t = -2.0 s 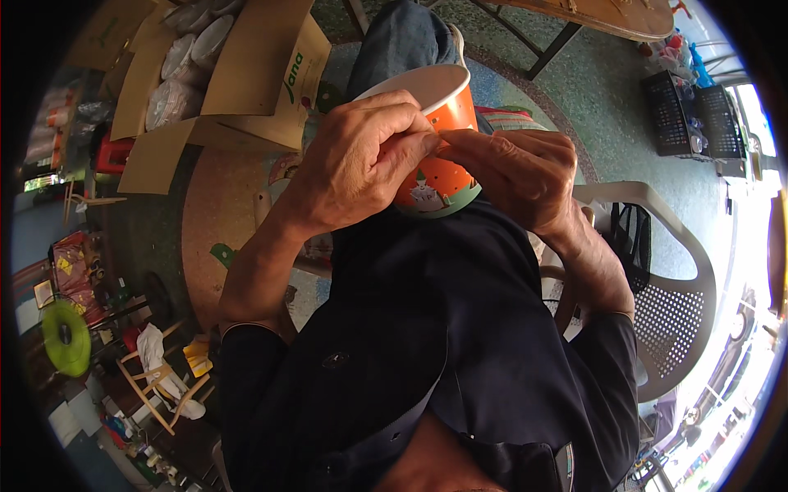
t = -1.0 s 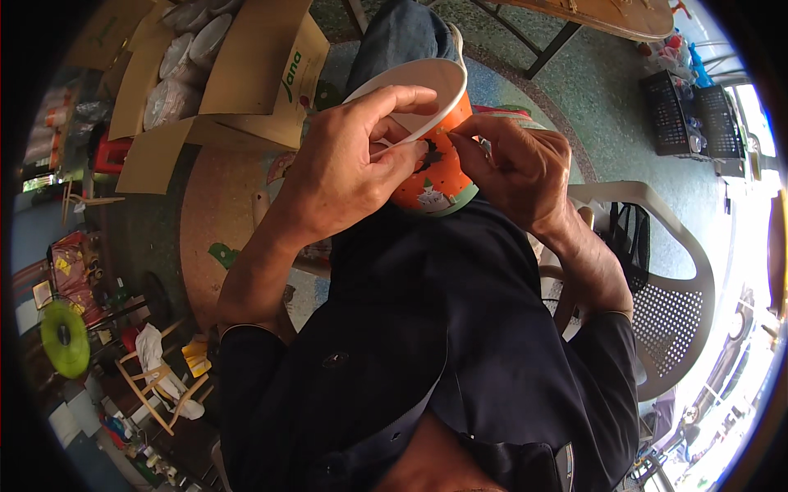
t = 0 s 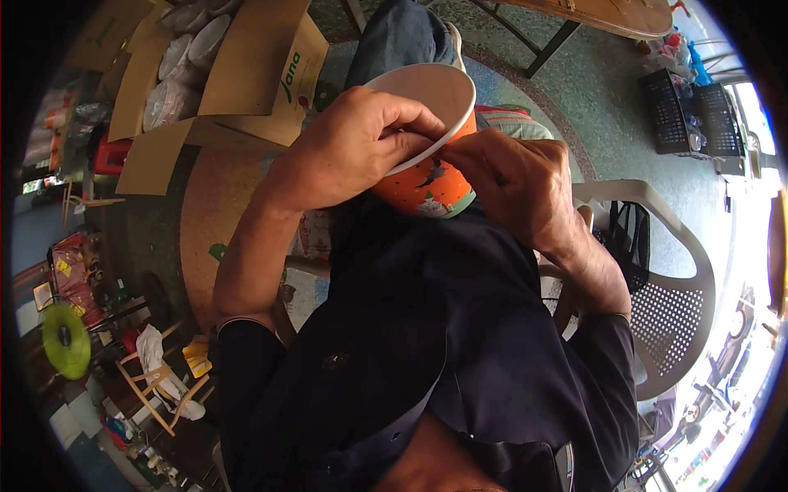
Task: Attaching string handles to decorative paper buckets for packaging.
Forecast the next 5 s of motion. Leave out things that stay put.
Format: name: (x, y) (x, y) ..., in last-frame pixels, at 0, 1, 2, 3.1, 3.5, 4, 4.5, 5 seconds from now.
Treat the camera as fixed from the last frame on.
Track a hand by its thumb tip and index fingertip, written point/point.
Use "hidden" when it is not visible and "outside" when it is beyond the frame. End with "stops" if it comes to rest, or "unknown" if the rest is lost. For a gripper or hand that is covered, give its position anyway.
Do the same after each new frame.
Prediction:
orange patterned paper bucket: (425, 145) (425, 145) (439, 151) (432, 155) (436, 154) (443, 151) (447, 147) (452, 145)
tan twine string: (440, 154) (431, 124) (484, 130) (491, 116) (500, 100) (492, 126) (495, 135) (493, 124)
left hand: (427, 133)/(443, 129) (409, 106)/(414, 117) (475, 130)/(478, 119) (493, 136)/(477, 139) (496, 111)/(479, 126) (489, 135)/(489, 100) (480, 132)/(485, 119) (487, 118)/(486, 119)
right hand: (453, 160)/(455, 147) (460, 129)/(450, 124) (495, 102)/(486, 113) (540, 113)/(512, 116) (488, 146)/(493, 126) (492, 154)/(489, 148) (518, 132)/(501, 138) (500, 133)/(495, 132)

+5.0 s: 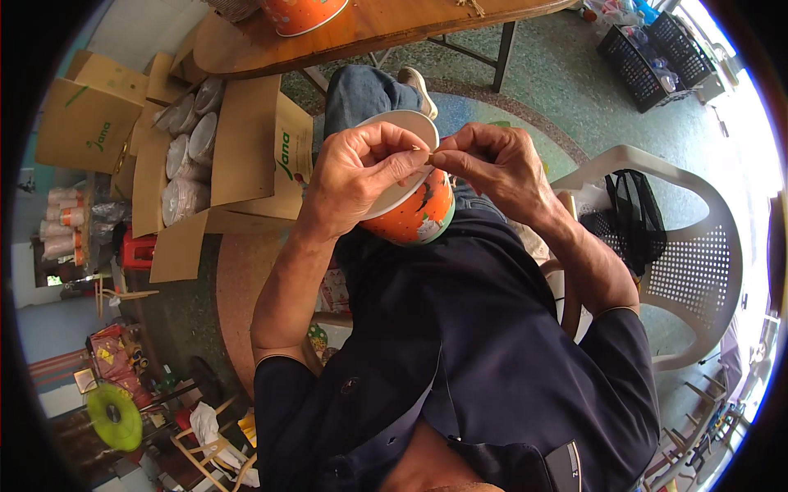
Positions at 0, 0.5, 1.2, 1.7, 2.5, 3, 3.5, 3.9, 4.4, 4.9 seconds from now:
orange patterned paper bucket: (403, 184) (404, 185) (400, 187) (399, 186) (406, 183) (399, 180) (417, 170) (428, 174) (439, 174) (440, 173)
tan twine string: (431, 155) (431, 157) (431, 159) (430, 149) (445, 151) (457, 165) (466, 184) (489, 162) (496, 172) (489, 170)
left hand: (422, 153)/(425, 153) (419, 150)/(420, 148) (421, 158)/(419, 131) (417, 144)/(409, 125) (420, 150)/(415, 135) (445, 169)/(442, 158) (452, 194)/(452, 189) (450, 191)/(448, 190) (456, 206)/(452, 209) (460, 209)/(456, 212)
right hand: (438, 160)/(439, 160) (440, 164)/(439, 163) (441, 156)/(438, 155) (438, 165)/(440, 155) (471, 139)/(458, 147) (466, 150)/(463, 159) (486, 170)/(484, 189) (564, 121)/(541, 145) (565, 113)/(538, 134) (534, 95)/(518, 122)

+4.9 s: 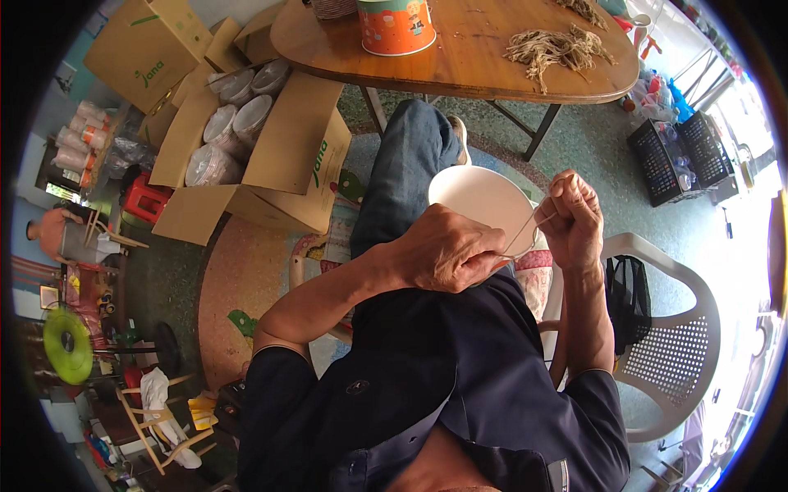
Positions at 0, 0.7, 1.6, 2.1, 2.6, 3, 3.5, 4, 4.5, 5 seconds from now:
orange patterned paper bucket: (484, 219) (483, 217) (484, 216) (484, 215) (456, 224) (444, 242) (426, 219) (410, 213) (425, 228) (432, 235)
tan twine string: (524, 226) (519, 222) (519, 220) (518, 219) (499, 183) (507, 194) (468, 211) (485, 231) (551, 156) (539, 154)
left hand: (492, 253)/(489, 254) (497, 255)/(493, 253) (506, 263)/(488, 251) (498, 264)/(489, 252) (433, 208)/(433, 202) (388, 194)/(389, 210) (370, 148)/(381, 139) (401, 216)/(393, 213) (411, 266)/(409, 255) (415, 243)/(415, 234)
right hand: (575, 175)/(557, 193) (557, 166)/(543, 184) (553, 165)/(542, 180) (553, 164)/(541, 181) (586, 160)/(571, 179) (556, 175)/(543, 174) (476, 245)/(480, 228) (512, 188)/(504, 194) (625, 177)/(621, 159) (613, 172)/(616, 141)

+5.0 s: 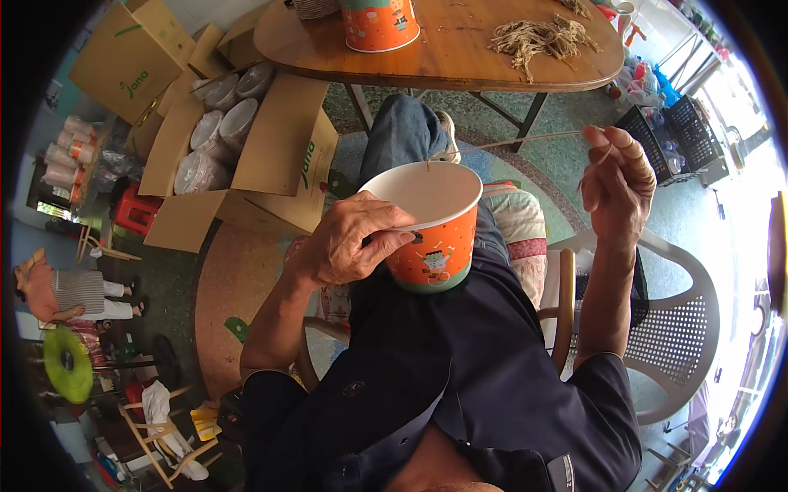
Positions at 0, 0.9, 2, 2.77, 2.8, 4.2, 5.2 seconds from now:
orange patterned paper bucket: (426, 228) (424, 217) (429, 214) (442, 214) stops
tan twine string: (529, 140) (546, 146) (553, 158) (541, 169) (545, 167) (461, 183) (471, 172)
left hand: (410, 236)/(409, 227) (418, 223)/(412, 219) (426, 217)/(426, 201) (445, 199)/(459, 182) (444, 198)/(458, 182) (438, 195)/(437, 183) (434, 205)/(435, 193)
right hand: (604, 155)/(605, 124) (642, 140)/(620, 118) (607, 157)/(581, 149) (602, 157)/(567, 135) (600, 159)/(566, 136) (476, 189)/(471, 181) (475, 189)/(470, 183)

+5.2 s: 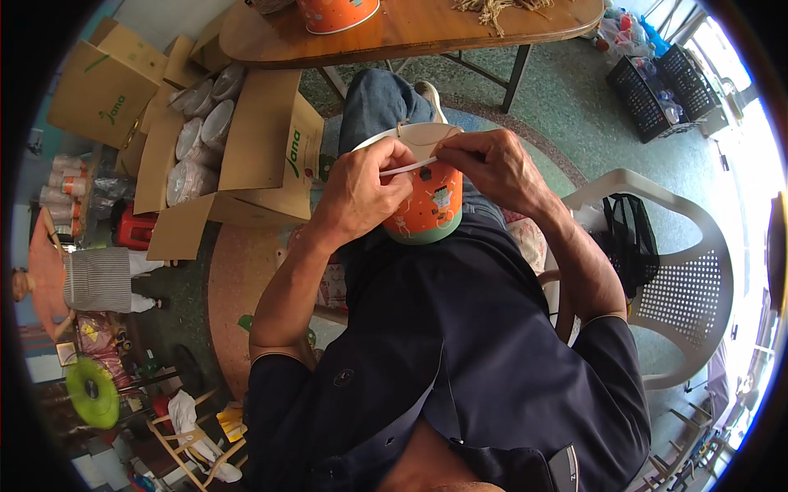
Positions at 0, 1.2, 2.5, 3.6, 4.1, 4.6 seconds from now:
tan twine string: (443, 135) hidden (454, 147) (431, 153) (432, 151) (422, 150)
left hand: (408, 175)/(408, 163) (440, 183)/(430, 143) (421, 168)/(410, 149) (422, 183)/(414, 162) (425, 185)/(418, 159) (426, 183)/(428, 166)
right hand: (449, 152)/(445, 148) (450, 174)/(438, 167) (474, 156)/(476, 153) (448, 177)/(451, 170) stops

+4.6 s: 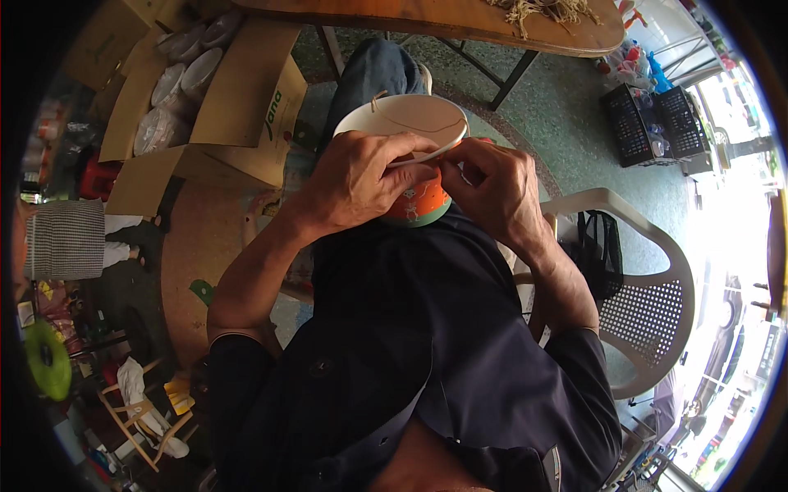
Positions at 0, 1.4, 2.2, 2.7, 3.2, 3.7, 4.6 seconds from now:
orange patterned paper bucket: (410, 161) (401, 159) (417, 168) (422, 165) (406, 176) (428, 169) (413, 164)
tan twine string: (431, 130) (451, 155) (444, 146) (450, 149) (438, 162) (445, 192) (443, 150)
left hand: (430, 166)/(434, 148) (426, 155)/(427, 155) (444, 135)/(448, 123) (454, 161)/(459, 154) (418, 167)/(420, 163) (437, 175)/(433, 182) (425, 135)/(423, 133)
right hand: (454, 165)/(453, 160) (473, 162)/(463, 130) (454, 149)/(446, 147) (464, 144)/(456, 142) (460, 156)/(456, 133) (467, 144)/(465, 148) (462, 163)/(465, 155)

